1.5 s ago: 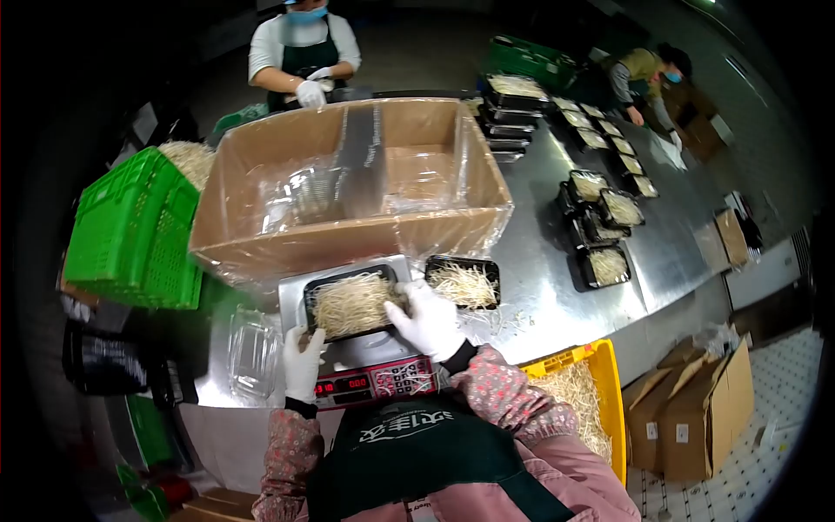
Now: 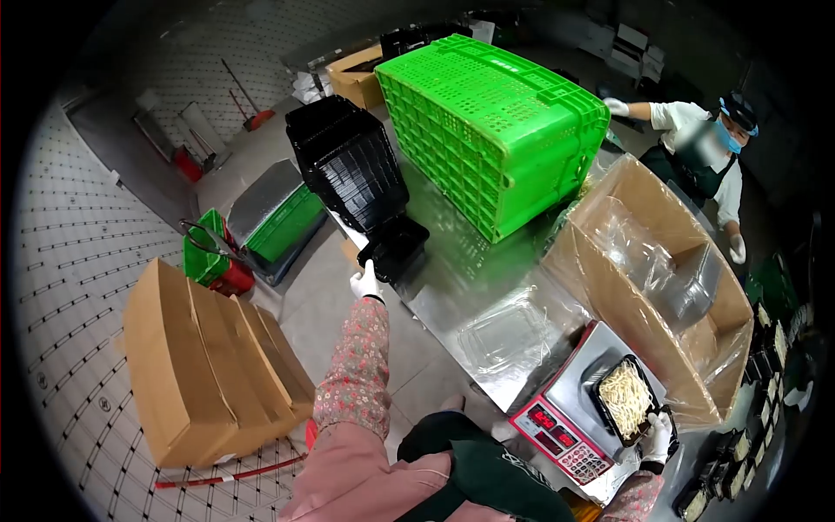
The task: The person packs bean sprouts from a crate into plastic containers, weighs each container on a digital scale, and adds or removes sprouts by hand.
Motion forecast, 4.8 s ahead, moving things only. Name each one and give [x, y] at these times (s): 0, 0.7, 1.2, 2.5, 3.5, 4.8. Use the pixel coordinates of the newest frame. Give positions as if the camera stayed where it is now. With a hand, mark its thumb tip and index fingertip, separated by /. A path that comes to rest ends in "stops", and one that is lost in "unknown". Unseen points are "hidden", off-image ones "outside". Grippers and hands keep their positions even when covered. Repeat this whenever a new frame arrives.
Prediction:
black plastic container: [625, 399] [647, 405] [669, 396] [671, 376] [386, 328] hidden
black plastic container: [394, 247] [558, 302] [611, 407] [617, 394] stops
left hand: [370, 259]/[361, 271] [527, 265]/[536, 272] [619, 357]/[619, 363] [586, 343]/[590, 342] [355, 441]/[366, 436] [448, 378]/[439, 351]
right hand: [650, 417]/[655, 420] [666, 436]/[675, 418] [695, 421]/[699, 433] [674, 408]/[672, 423] [416, 335]/[412, 328] [485, 445]/[489, 436]

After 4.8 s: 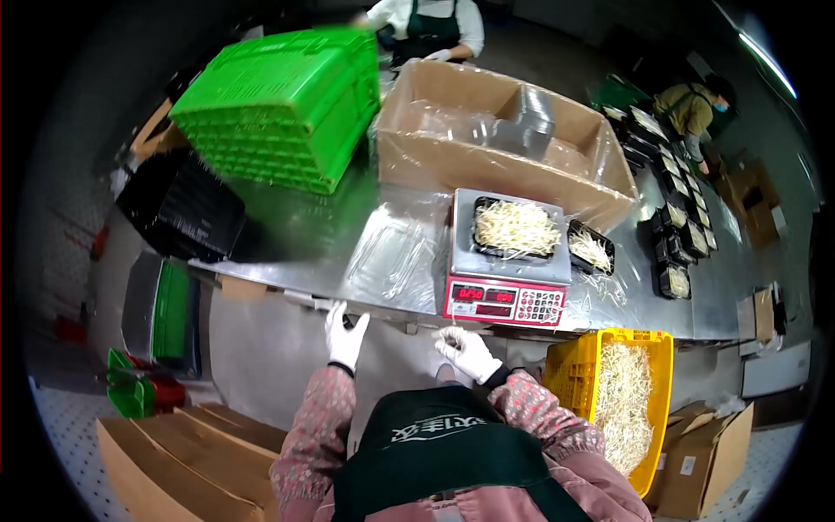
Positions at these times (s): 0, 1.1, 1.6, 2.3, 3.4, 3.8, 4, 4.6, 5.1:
small handful of bean sprouts: hidden hidden hidden hidden hidden hidden hidden [622, 434] [645, 282]
left hand: [366, 319]/[343, 304] [435, 216]/[391, 185] [533, 246]/[531, 213] [518, 250]/[504, 195] [517, 233]/[517, 215] [527, 242]/[530, 207] [521, 242]/[525, 207] [538, 221]/[534, 200] [475, 216]/[473, 196]
right hand: [437, 346]/[435, 337] [546, 248]/[563, 193] [549, 235]/[552, 235] [540, 226]/[539, 204] [520, 228]/[528, 209] [607, 290]/[614, 274] [654, 362]/[668, 357] [608, 430]/[618, 431] [645, 282]/[642, 276]

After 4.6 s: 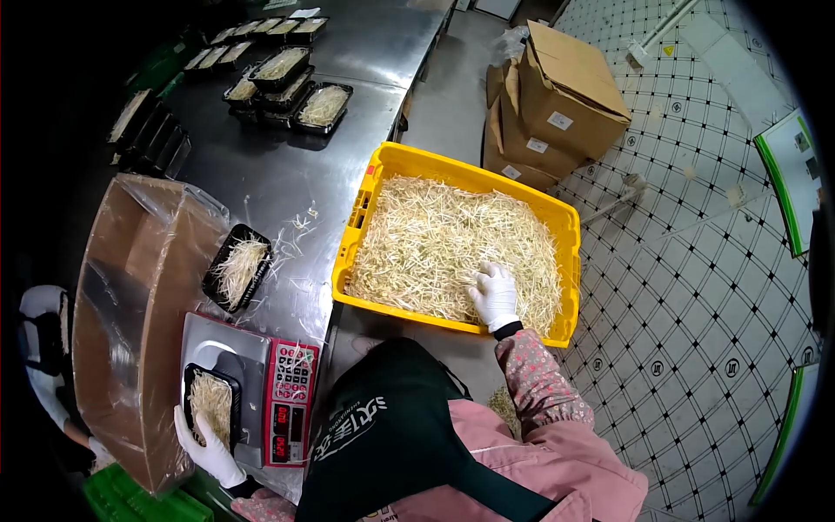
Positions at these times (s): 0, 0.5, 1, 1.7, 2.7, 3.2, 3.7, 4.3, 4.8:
clear plastic lid: hidden hidden [226, 502] [226, 502] [226, 502] [226, 502] [226, 502] [229, 509] outside
small handful of bean sprouts: [483, 270] [257, 286] [194, 418] hidden hidden hidden hidden hidden hidden
left hand: [195, 416]/[177, 407] [208, 483]/[191, 479] outside [179, 449]/[154, 453] [226, 428]/[178, 415] [217, 412]/[179, 402] [207, 413]/[184, 406] outside outside
right hand: [469, 290]/[476, 275] [255, 291]/[249, 285] [197, 417]/[179, 410] [198, 396]/[158, 389] [215, 387]/[174, 373] [188, 346]/[191, 334] [224, 360]/[199, 356] [213, 430]/[184, 425] [163, 397]/[148, 387]

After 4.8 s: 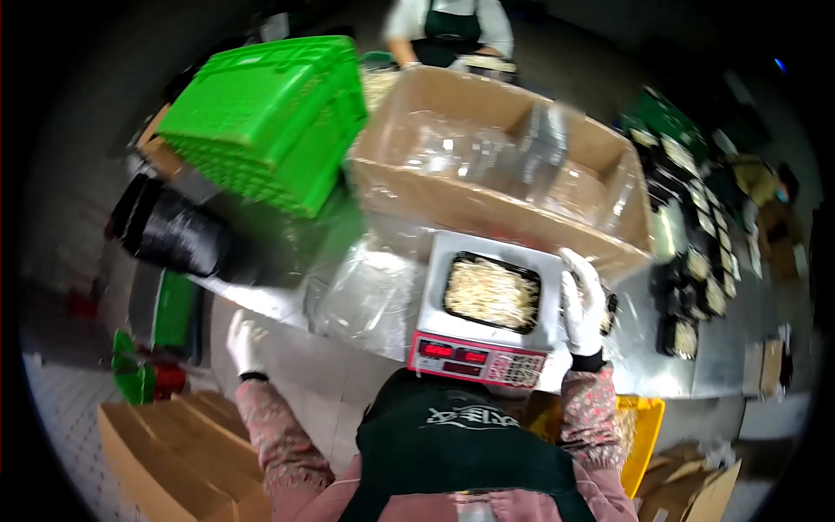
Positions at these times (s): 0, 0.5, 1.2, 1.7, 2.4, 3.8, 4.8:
black plastic container: [492, 292] [492, 292] [491, 294] [512, 294] [701, 340] stops
clear plastic lid: [271, 308] [500, 291] [482, 290] [499, 289] [701, 340] stops
left hand: [249, 324]/[242, 310] [466, 315]/[469, 269] [453, 261]/[455, 259] [462, 305]/[454, 308] [483, 266]/[469, 238] [596, 397]/[600, 383] [559, 512]/[592, 512]
right hand: [563, 278]/[566, 256] [570, 297]/[571, 269] [525, 268]/[523, 274] [534, 331]/[544, 332] [700, 355]/[700, 354] outside [556, 519]/[586, 516]

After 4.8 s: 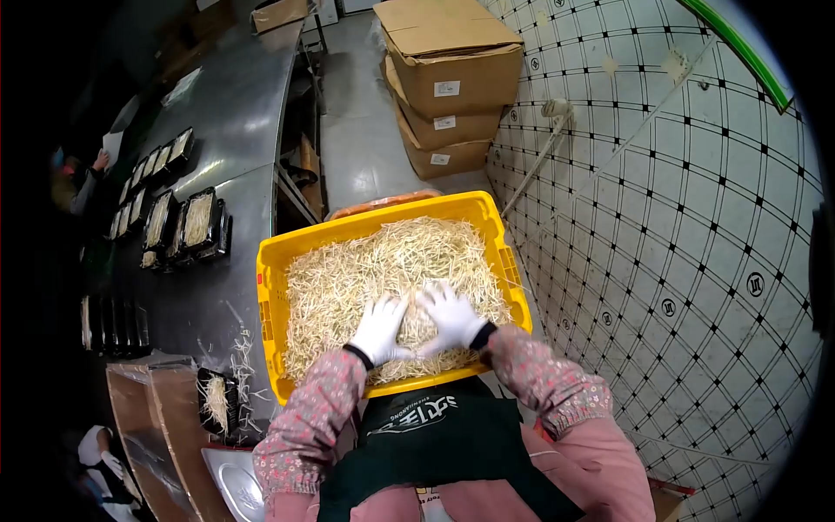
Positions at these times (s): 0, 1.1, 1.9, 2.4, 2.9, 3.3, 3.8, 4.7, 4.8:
black plastic container: [218, 403] [218, 403] [213, 399] [231, 485] stops
large handful of bean sprouts: hidden hidden [403, 247] [209, 466] [239, 474] stops
left hand: [412, 355]/[405, 296] [268, 369]/[251, 360] [222, 433]/[220, 428] [248, 521]/[250, 512] [230, 505]/[216, 503] [226, 519]/[212, 518] outside [254, 521]/outside [254, 521]/outside
right hand: [423, 354]/[417, 294] [402, 330]/[413, 274] [403, 286]/[393, 254] [208, 488]/[183, 487] [240, 508]/[218, 502] [237, 505]/[210, 496] [217, 499]/[176, 488] [214, 420]/[203, 408] [220, 437]/[190, 422]

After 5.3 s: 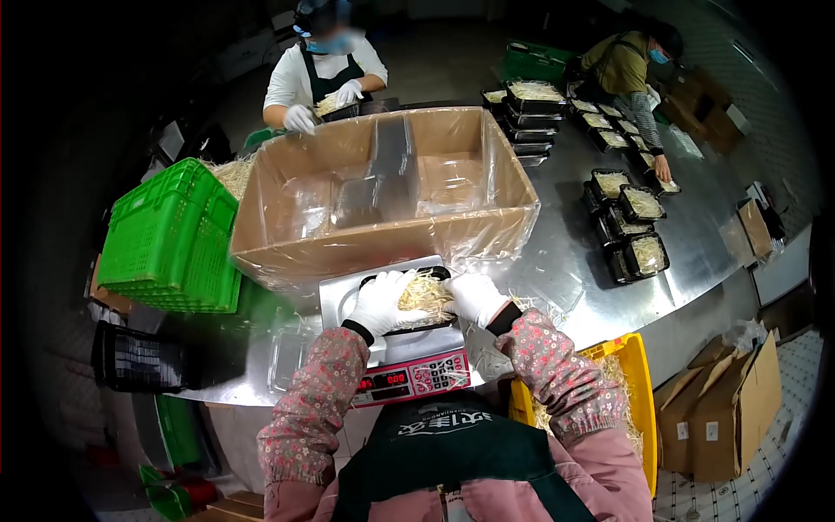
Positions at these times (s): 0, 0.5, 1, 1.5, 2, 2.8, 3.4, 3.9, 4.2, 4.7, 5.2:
clear plastic lid: hidden hidden hidden hidden [549, 274] [480, 245] [411, 297] [409, 302] [409, 305] [404, 304] [399, 303]
large handful of bean sprouts: [419, 298] [420, 300] [421, 300] [421, 299] [403, 299] [411, 300] [410, 301] [409, 303] [409, 306] [404, 305] [390, 315]
left hand: [425, 316]/[412, 274] [416, 334]/[402, 272] [419, 326]/[413, 274] [428, 321]/[423, 272] [318, 306]/[306, 281] [403, 318]/[380, 287] [381, 306]/[380, 292] [368, 279]/[368, 274] [367, 286]/[370, 287] [368, 327]/[366, 329] [411, 327]/[428, 334]
right hand: [447, 304]/[451, 293] [468, 283]/[472, 255] [446, 302]/[447, 263] [496, 291]/[493, 288] [557, 301]/[575, 275] [517, 254]/[512, 234] [460, 306]/[455, 295] [437, 274]/[440, 272] [433, 272]/[437, 275] [446, 318]/[456, 316] [368, 297]/[378, 267]

